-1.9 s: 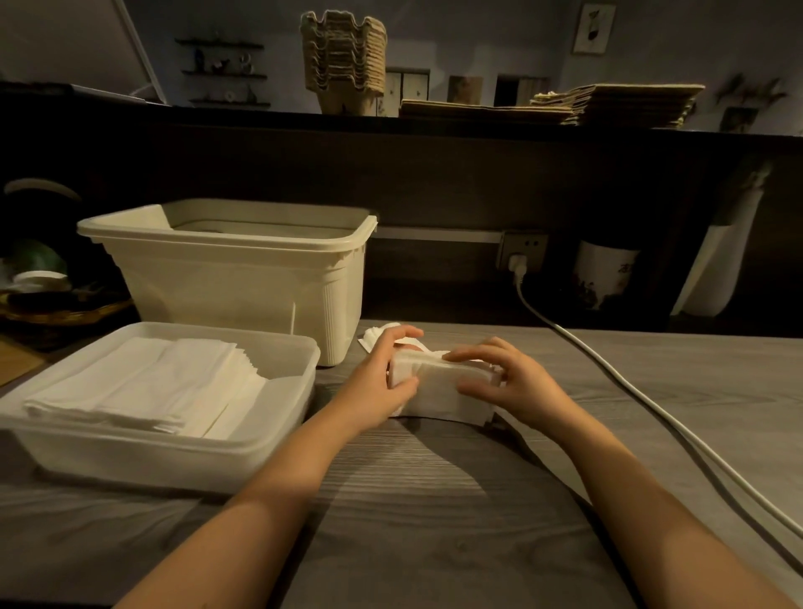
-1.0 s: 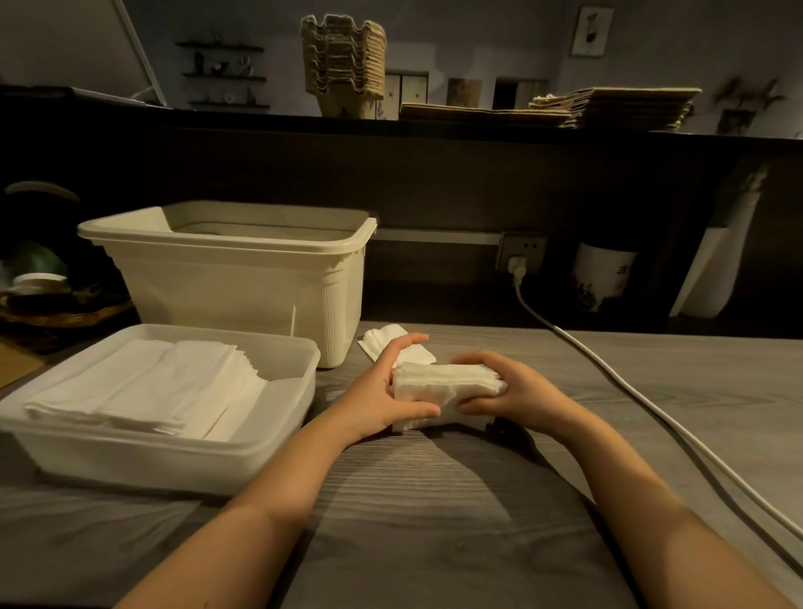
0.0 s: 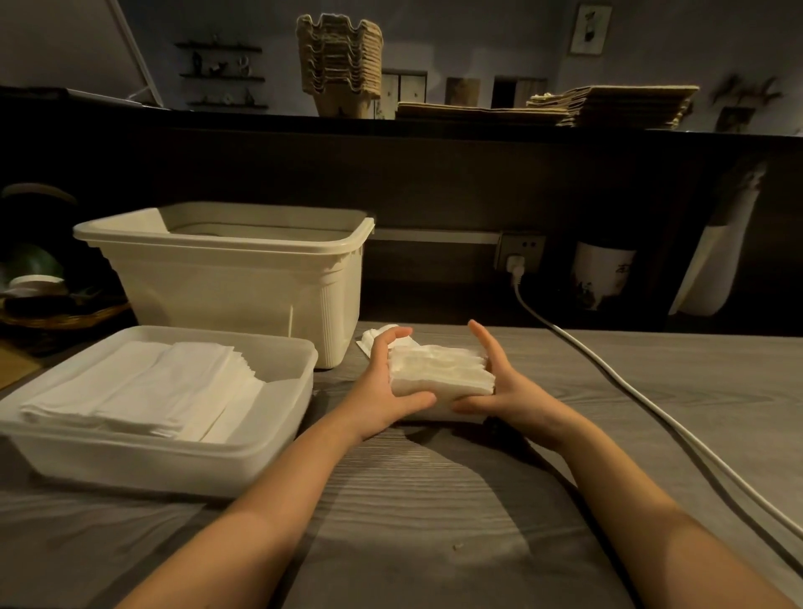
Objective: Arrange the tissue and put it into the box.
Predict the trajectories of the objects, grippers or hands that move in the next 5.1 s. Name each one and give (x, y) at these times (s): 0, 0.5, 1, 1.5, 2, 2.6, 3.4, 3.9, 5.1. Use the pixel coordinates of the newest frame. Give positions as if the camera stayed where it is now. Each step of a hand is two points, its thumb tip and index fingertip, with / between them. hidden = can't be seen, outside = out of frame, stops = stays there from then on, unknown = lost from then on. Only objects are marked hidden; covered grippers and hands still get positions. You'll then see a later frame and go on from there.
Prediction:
thick stack of white tissues: (439, 380) (439, 385) (439, 385) (440, 385) (446, 386) (447, 373) (320, 317) (234, 392) (251, 403)
left hand: (434, 392)/(416, 329) (437, 391)/(419, 331) (437, 396)/(419, 329) (432, 396)/(425, 354) (442, 405)/(415, 359) (444, 388)/(431, 357) (305, 337)/(294, 309) (236, 421)/(236, 346) (267, 414)/(289, 387)
right hand: (448, 406)/(469, 316) (471, 409)/(468, 384) (464, 401)/(459, 377) (470, 386)/(467, 373) (462, 401)/(457, 358) (471, 371)/(458, 365) (360, 299)/(355, 307) (259, 362)/(277, 355) (376, 377)/(382, 356)

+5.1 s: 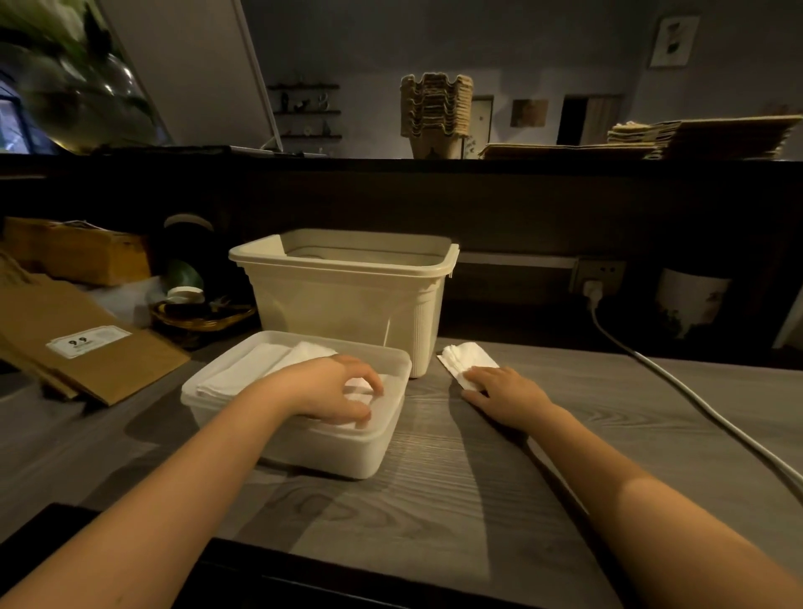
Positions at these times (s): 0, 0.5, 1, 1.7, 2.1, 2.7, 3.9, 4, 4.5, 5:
thin stack of white tissues: (468, 364) (493, 437) (501, 450) (531, 406) (524, 414) (534, 421) (347, 369) (342, 391) (373, 406) (350, 405)
left hand: (373, 410)/(389, 390) (472, 414)/(477, 395) (498, 444)/(454, 418) (503, 392)/(512, 355) (499, 424)/(481, 366) (486, 402)/(493, 389) (321, 367)/(327, 335) (312, 365)/(318, 343) (373, 407)/(384, 386) (342, 372)/(345, 350)
right hand: (458, 388)/(462, 370) (477, 436)/(469, 417) (499, 424)/(499, 402) (534, 417)/(536, 410) (537, 426)/(549, 413) (539, 423)/(529, 386) (373, 341)/(379, 348) (363, 362)/(366, 364) (378, 372)/(382, 361) (377, 350)/(384, 351)

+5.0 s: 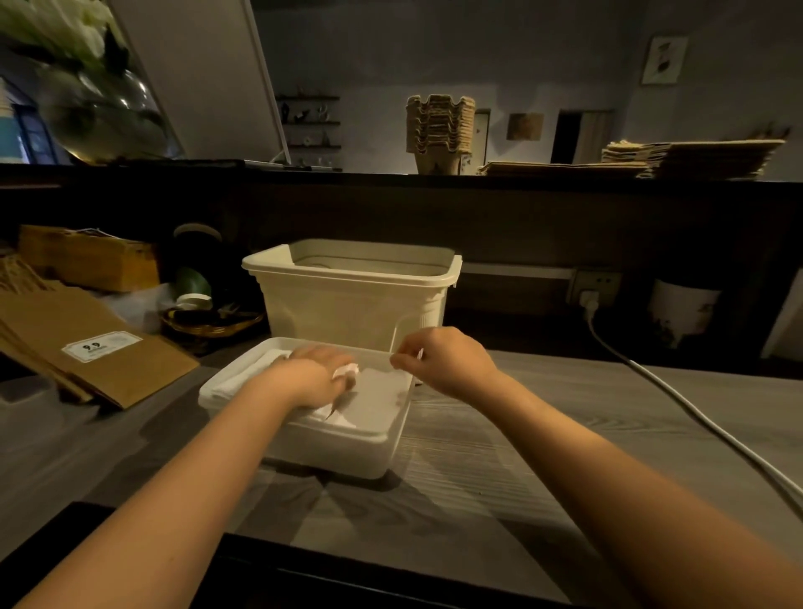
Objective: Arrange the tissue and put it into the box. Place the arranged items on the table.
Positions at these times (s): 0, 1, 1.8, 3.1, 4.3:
shallow translucent plastic box: (309, 409) (309, 409) (315, 411) (302, 392) (333, 136)
left hand: (351, 377)/(353, 356) (327, 378)/(319, 350) (285, 359)/(285, 351) (271, 291)/(279, 287) (301, 111)/(318, 120)
right hand: (386, 355)/(392, 357) (351, 416)/(354, 395) (404, 368)/(407, 367) (349, 328)/(359, 352) (367, 123)/(367, 143)

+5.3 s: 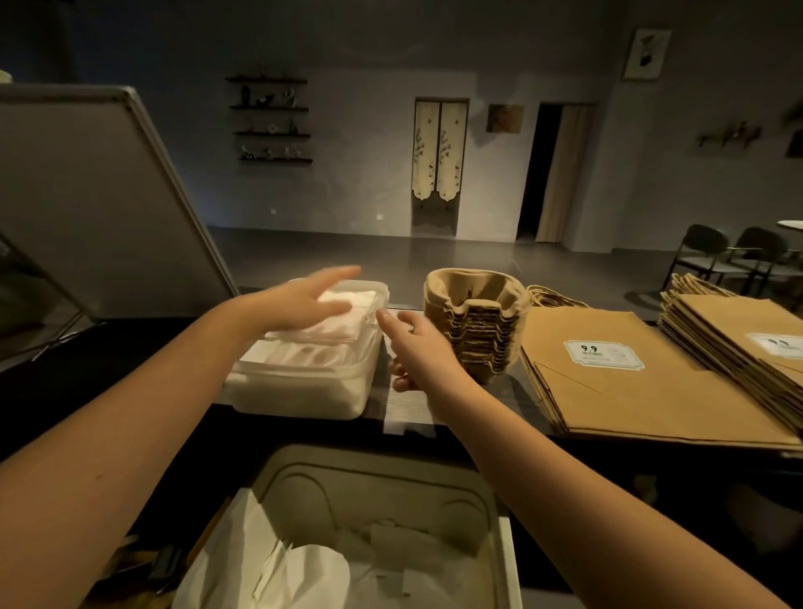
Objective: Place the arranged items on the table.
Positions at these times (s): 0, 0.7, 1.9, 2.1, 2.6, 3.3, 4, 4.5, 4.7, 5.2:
stack of pulp cup carriers: (476, 320) (442, 321) (434, 320) stops
stack of wide brown paper bags: (627, 373) (627, 373) (610, 367) (613, 362) (675, 262) (711, 290) outside (781, 310) (677, 365) (600, 370)
left hand: (355, 301)/(366, 265) (426, 297)/(409, 263) (547, 335)/(533, 345) (556, 327)/(542, 331) (592, 234)/(572, 217) (560, 265)/(544, 256) (738, 252)/(798, 262) (621, 234)/(626, 250) (576, 285)/(565, 297) (529, 344)/(498, 308)
right hand: (375, 308)/(384, 313) (485, 285)/(462, 302) (662, 369)/(661, 362) (665, 369)/(663, 359) (727, 284)/(715, 282) (766, 271)/(771, 261) outside outside/(754, 284) (707, 357)/(693, 366) (623, 350)/(632, 340)

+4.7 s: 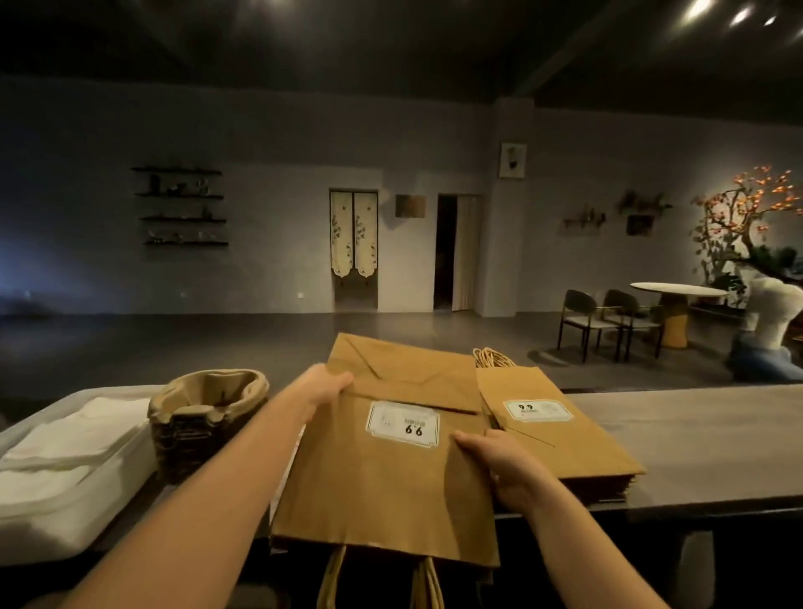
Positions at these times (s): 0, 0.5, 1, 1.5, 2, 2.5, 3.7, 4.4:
stack of wide brown paper bags: (395, 446) (372, 452) (362, 454) stops
stack of narrow brown paper bags: (552, 427) (552, 427) (544, 437) (532, 430) (533, 419) (523, 380) (535, 375) (533, 368)
left hand: (350, 373)/(348, 384) (335, 430)/(314, 396) (456, 387)/(435, 375) (514, 398)/(484, 413) (515, 385)/(489, 385) (508, 378)/(486, 342) (514, 330)/(448, 290) (539, 335)/(533, 325)
right hand: (446, 430)/(442, 438) (410, 427)/(426, 414) (489, 370)/(490, 356) (548, 406)/(557, 418) (547, 398)/(555, 388) (543, 387)/(573, 338) (568, 383)/(577, 366) (544, 369)/(553, 343)

